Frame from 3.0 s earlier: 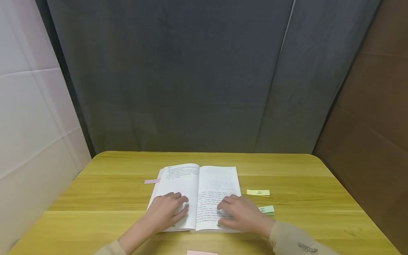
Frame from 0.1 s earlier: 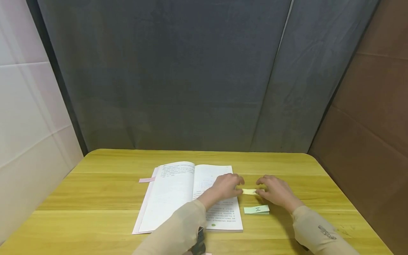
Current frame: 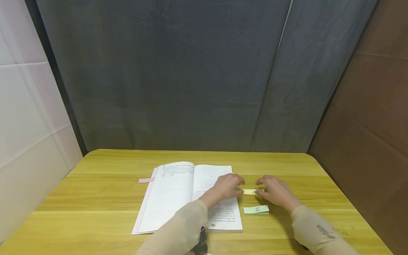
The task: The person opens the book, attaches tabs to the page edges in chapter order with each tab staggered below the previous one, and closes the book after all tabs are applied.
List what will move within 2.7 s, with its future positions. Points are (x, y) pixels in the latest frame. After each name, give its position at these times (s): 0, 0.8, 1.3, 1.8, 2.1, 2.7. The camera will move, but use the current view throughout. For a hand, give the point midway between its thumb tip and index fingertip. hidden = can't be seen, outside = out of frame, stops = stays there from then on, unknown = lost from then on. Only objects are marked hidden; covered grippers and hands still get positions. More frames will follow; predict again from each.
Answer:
yellow sticky tab pad: (252, 192) (252, 192) (253, 191) (253, 192) (253, 191) (247, 186)

